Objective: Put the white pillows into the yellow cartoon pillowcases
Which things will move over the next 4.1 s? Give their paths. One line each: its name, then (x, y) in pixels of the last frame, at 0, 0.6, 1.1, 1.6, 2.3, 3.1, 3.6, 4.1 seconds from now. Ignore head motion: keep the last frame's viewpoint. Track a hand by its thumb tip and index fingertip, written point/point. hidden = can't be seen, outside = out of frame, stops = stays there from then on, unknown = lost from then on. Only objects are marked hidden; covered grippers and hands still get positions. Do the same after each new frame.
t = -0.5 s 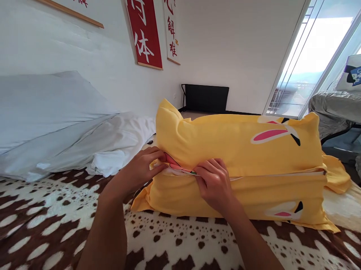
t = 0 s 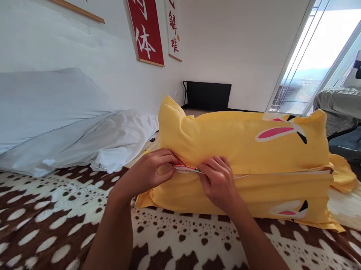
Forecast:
pillow in yellow cartoon pillowcase: (243, 165) (236, 164) (229, 166) (239, 164) (234, 159) (236, 162) (236, 162) (232, 162)
left hand: (176, 167)/(180, 168) (175, 177)/(167, 185) (174, 178)/(160, 188) (180, 152)/(178, 157) (318, 171)/(318, 175) (349, 180)/(341, 176) (341, 182)/(335, 184) (344, 190)/(331, 192)
right hand: (202, 170)/(198, 176) (200, 177)/(198, 179) (333, 170)/(328, 163) (335, 174)/(326, 176) (337, 179)/(334, 185) (347, 184)/(344, 178) (359, 191)/(358, 184) (343, 188)/(336, 191)

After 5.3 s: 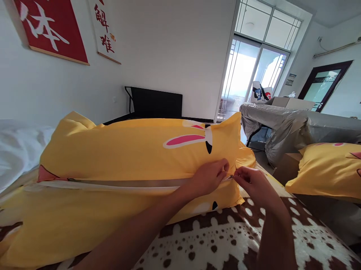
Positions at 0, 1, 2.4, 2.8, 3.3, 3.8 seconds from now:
left hand: (224, 172)/(225, 176) (225, 179)/(226, 180) (226, 177)/(224, 182) (226, 178)/(224, 182) (212, 185)/(210, 193) (210, 186)/(210, 192)
right hand: (233, 177)/(235, 183) (234, 179)/(231, 179) (231, 177)/(231, 180) (237, 180)/(238, 181) (231, 179)/(228, 177) (222, 173)/(222, 177)

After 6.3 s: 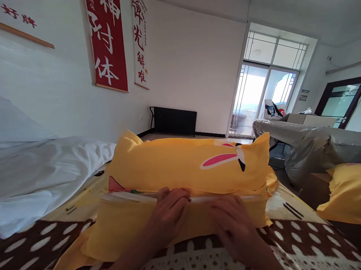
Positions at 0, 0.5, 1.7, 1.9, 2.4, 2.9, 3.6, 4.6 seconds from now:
left hand: (184, 202)/(188, 209) (180, 204)/(183, 208) (150, 199)/(150, 210) (148, 202)/(149, 213) (139, 200)/(141, 211) (127, 199)/(127, 209) (116, 197)/(120, 204) (120, 199)/(123, 206)
right hand: (220, 215)/(210, 210) (194, 200)/(188, 204) (181, 201)/(176, 202) (164, 201)/(160, 205) (163, 202)/(156, 208) (161, 201)/(147, 201) (159, 202)/(146, 202) (162, 200)/(150, 203)

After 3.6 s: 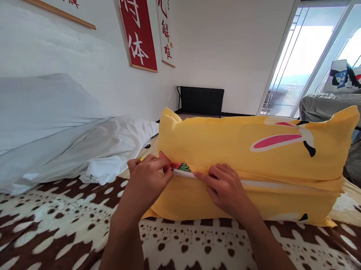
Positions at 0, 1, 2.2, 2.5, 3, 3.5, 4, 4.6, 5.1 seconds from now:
left hand: (169, 167)/(173, 173) (172, 169)/(175, 175) (170, 170)/(170, 173) (171, 169)/(171, 173) (171, 169)/(171, 174) (169, 168)/(170, 169) (185, 168)/(186, 171) (184, 182)/(183, 194) (189, 194)/(186, 207)
right hand: (210, 179)/(196, 176) (213, 177)/(200, 177) (213, 178)/(201, 178) (214, 178)/(201, 178) (214, 177)/(202, 178) (213, 177)/(200, 178) (217, 178)/(201, 170) (221, 179)/(219, 179) (231, 193)/(227, 202)

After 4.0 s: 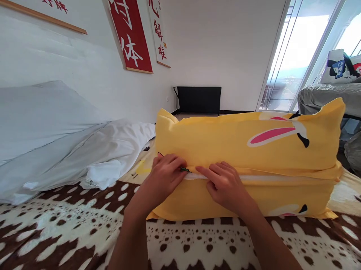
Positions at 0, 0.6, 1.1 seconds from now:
left hand: (181, 169)/(183, 171) (180, 183)/(180, 195) (186, 194)/(183, 207)
right hand: (214, 177)/(197, 170) (218, 178)/(217, 178) (228, 191)/(225, 200)

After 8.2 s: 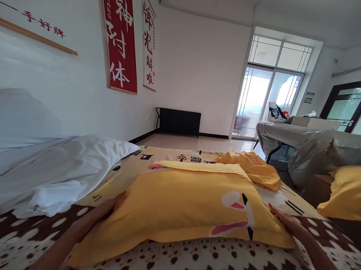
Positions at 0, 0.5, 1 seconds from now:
pillow in yellow cartoon pillowcase: hidden (195, 199) (196, 218)

